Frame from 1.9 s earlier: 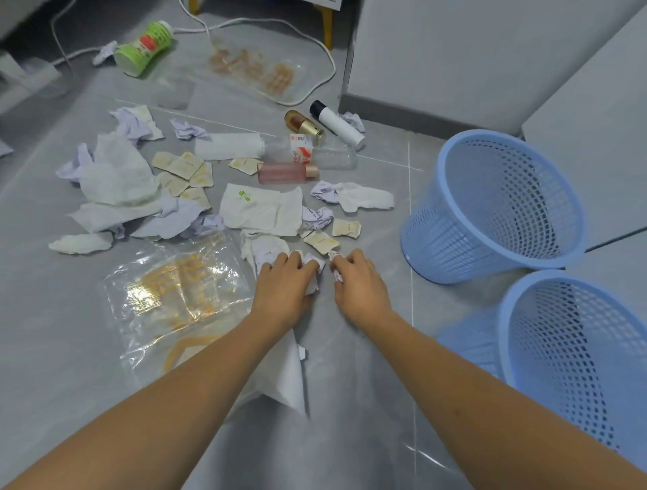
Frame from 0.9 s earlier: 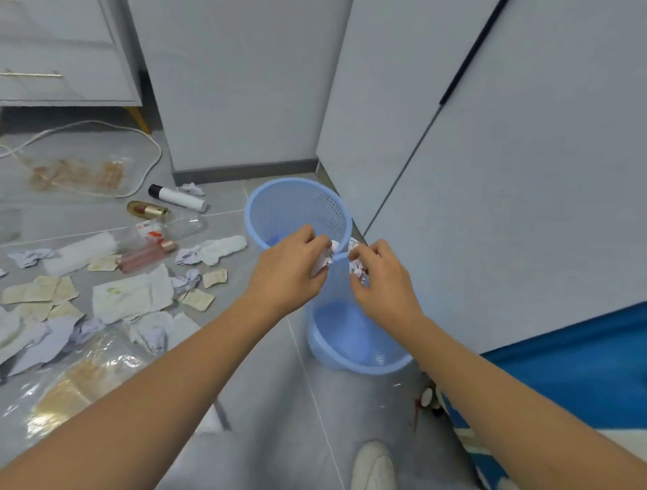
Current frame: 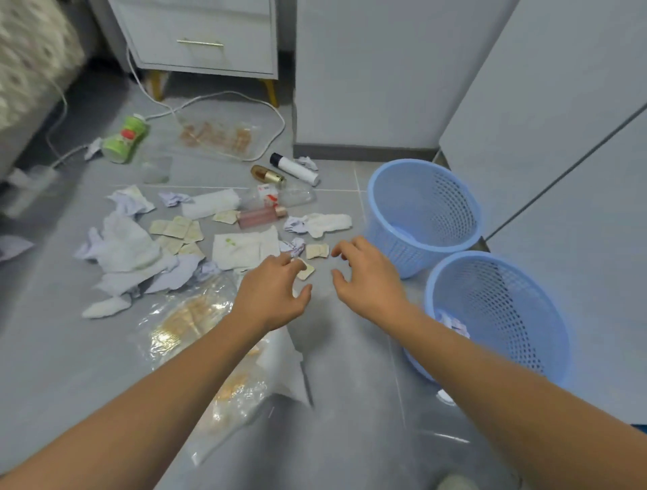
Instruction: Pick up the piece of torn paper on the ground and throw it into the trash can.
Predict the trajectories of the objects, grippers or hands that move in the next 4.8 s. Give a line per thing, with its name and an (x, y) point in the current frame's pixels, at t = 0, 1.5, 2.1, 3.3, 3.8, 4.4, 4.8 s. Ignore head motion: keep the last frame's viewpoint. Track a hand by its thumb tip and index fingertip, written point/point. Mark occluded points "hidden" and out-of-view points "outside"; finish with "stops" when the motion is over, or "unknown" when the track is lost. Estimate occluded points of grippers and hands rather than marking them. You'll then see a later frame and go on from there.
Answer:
small yellowish paper scrap: (305, 270) (334, 304) (447, 262) hidden hidden (474, 364) (474, 364)
small yellowish paper scrap: (317, 251) (317, 251) (317, 251) (317, 251) (315, 272) (479, 271) hidden
crumpled white paper piece: hidden (274, 283) hidden (286, 298) (290, 299) (457, 331) (457, 331)
left hand: (309, 285)/(304, 268) (280, 314)/(294, 308) (391, 244)/(392, 242) (285, 300)/(283, 289) (284, 302)/(286, 292) (436, 274)/(434, 263) (436, 296)/(424, 269)
right hand: (334, 271)/(336, 257) (334, 303)/(336, 300) (440, 261)/(445, 264) (320, 271)/(318, 257) (324, 272)/(317, 267) (485, 278)/(485, 274) (458, 288)/(449, 269)

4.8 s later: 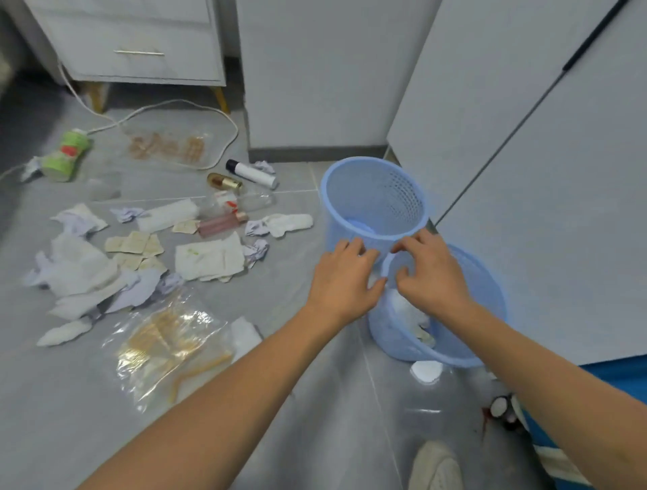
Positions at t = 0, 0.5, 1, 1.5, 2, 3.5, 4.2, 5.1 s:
white tissue sheet: (244, 336) (244, 336) (226, 368) (219, 365) (217, 338) (218, 340) (410, 307) hidden
crumpled lavender paper scrap: (270, 357) (270, 357) (270, 357) (270, 357) (270, 357) (264, 360) (438, 304) hidden
clear plastic bag with orange print: (172, 356) (172, 356) (174, 362) (120, 377) (106, 374) stops
left hand: (385, 279)/(374, 256) (196, 365)/(192, 354) (243, 413)/(230, 372) (185, 423)/(179, 376) (228, 354)/(230, 338) (215, 350)/(219, 349) (417, 287)/(417, 277) (237, 272)/(236, 248)
right hand: (405, 270)/(395, 254) (250, 350)/(239, 333) (271, 353)/(265, 353) (271, 339)/(262, 341) (274, 325)/(261, 321) (280, 368)/(278, 367) (445, 308)/(441, 294) (261, 262)/(252, 240)

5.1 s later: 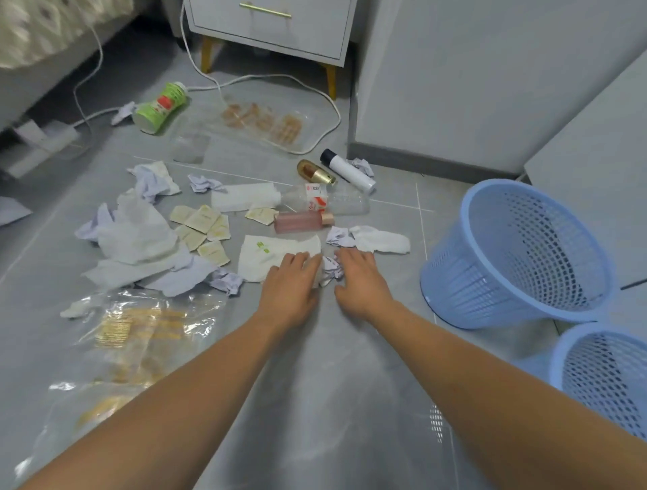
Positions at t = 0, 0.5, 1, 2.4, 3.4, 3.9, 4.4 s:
crumpled lavender paper scrap: (332, 268) (345, 313) (498, 333) (591, 436) hidden hidden hidden
white tissue with green print: (275, 256) (271, 280) (314, 325) (314, 325) (327, 324) (598, 329) outside
small yellowish paper scrap: hidden (324, 288) (324, 288) (324, 288) (279, 345) (461, 321) hidden
left hand: (311, 288)/(315, 258) (261, 334)/(273, 322) (423, 321)/(433, 319) (318, 336)/(314, 319) (271, 349)/(269, 352) (465, 337)/(467, 330) outside/(636, 404)
right hand: (342, 284)/(337, 253) (342, 315)/(343, 308) (489, 336)/(498, 327) (368, 324)/(362, 304) (356, 320)/(354, 319) (574, 344)/(584, 347) outside

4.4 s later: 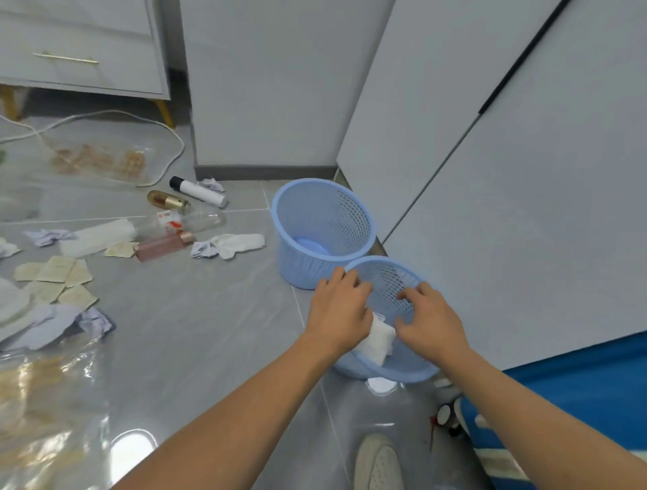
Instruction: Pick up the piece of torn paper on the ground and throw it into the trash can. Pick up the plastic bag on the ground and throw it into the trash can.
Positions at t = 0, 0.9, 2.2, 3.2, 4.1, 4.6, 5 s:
crumpled lavender paper scrap: (204, 249) (204, 249) (362, 279) hidden hidden hidden hidden
narrow crumpled white tissue: (238, 243) (228, 243) (382, 283) hidden hidden hidden hidden
clear plastic bag with orange print: (40, 419) (40, 419) (40, 419) (40, 419) (18, 454) (2, 436) outside
left hand: (367, 308)/(364, 295) (203, 271)/(201, 253) (357, 283)/(352, 282) (22, 390)/(23, 373) outside outside outside
right hand: (396, 317)/(399, 300) (228, 261)/(226, 245) (394, 296)/(386, 290) (96, 361)/(91, 348) (101, 401)/(103, 395) (87, 372)/(62, 374) (58, 404)/(46, 389)

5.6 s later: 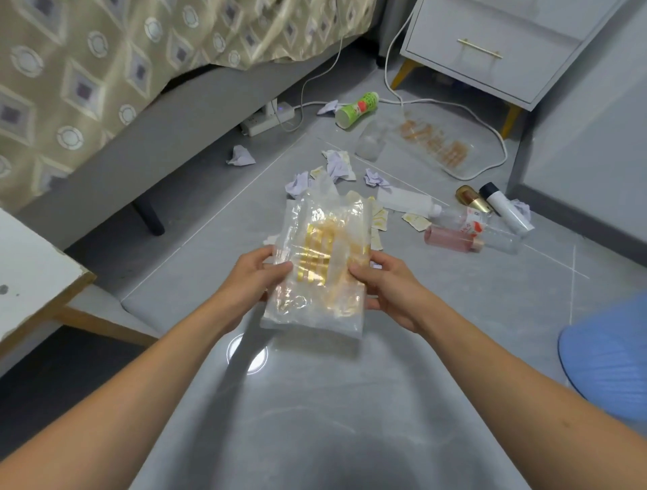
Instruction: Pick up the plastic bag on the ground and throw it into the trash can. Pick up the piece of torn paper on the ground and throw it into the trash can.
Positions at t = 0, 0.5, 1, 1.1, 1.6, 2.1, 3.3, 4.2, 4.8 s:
clear plastic bag with orange print: (319, 263) (316, 277) (474, 243) (613, 258) hidden outside outside stops
left hand: (291, 264)/(297, 260) (276, 239)/(293, 250) (400, 238)/(417, 209) (498, 246)/(515, 206) outside outside outside (329, 182)/(316, 179) (296, 198)/(311, 176)
right hand: (349, 268)/(343, 259) (356, 261)/(340, 263) (490, 262)/(523, 234) (592, 292)/(620, 251) outside outside outside (423, 227)/(418, 223) (321, 212)/(328, 199)

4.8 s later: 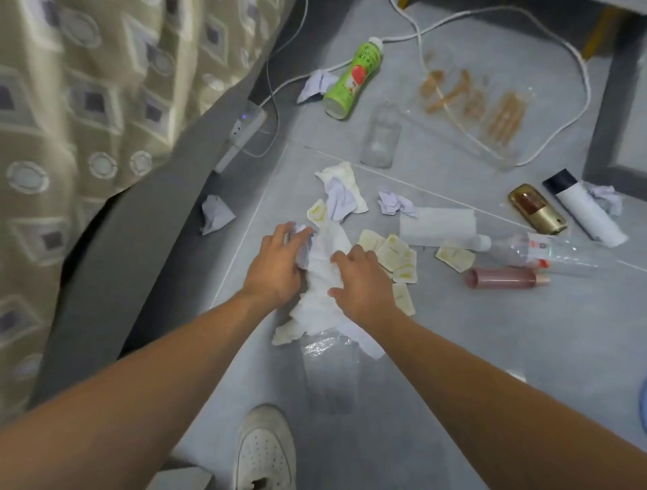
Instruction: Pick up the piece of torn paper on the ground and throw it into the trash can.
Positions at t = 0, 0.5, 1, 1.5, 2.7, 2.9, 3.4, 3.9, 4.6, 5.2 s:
large crumpled lavender paper: (301, 245) (315, 265) outside outside hidden hidden hidden hidden hidden hidden
wide white tissue piece: (328, 258) (366, 268) outside outside outside outside outside outside outside hidden
long white tissue strip: (318, 311) (318, 311) (318, 311) (318, 311) (318, 311) (318, 311) (346, 309) (337, 312) (437, 341) outside
flat torn lavender paper: (362, 338) (362, 338) (362, 338) (362, 338) (362, 338) (362, 338) (358, 335) (371, 349) (502, 397) outside
left hand: (296, 270)/(309, 232) (324, 281)/(303, 255) outside outside outside/(390, 421) (314, 389)/(305, 343) (330, 330)/(334, 305) (319, 314)/(308, 308) (406, 352)/(433, 338) outside
right hand: (331, 285)/(336, 260) (396, 293)/(384, 291) outside outside outside/(582, 471) (423, 403)/(430, 367) (374, 341)/(383, 304) (410, 342)/(405, 337) (570, 419)/(540, 392) outside

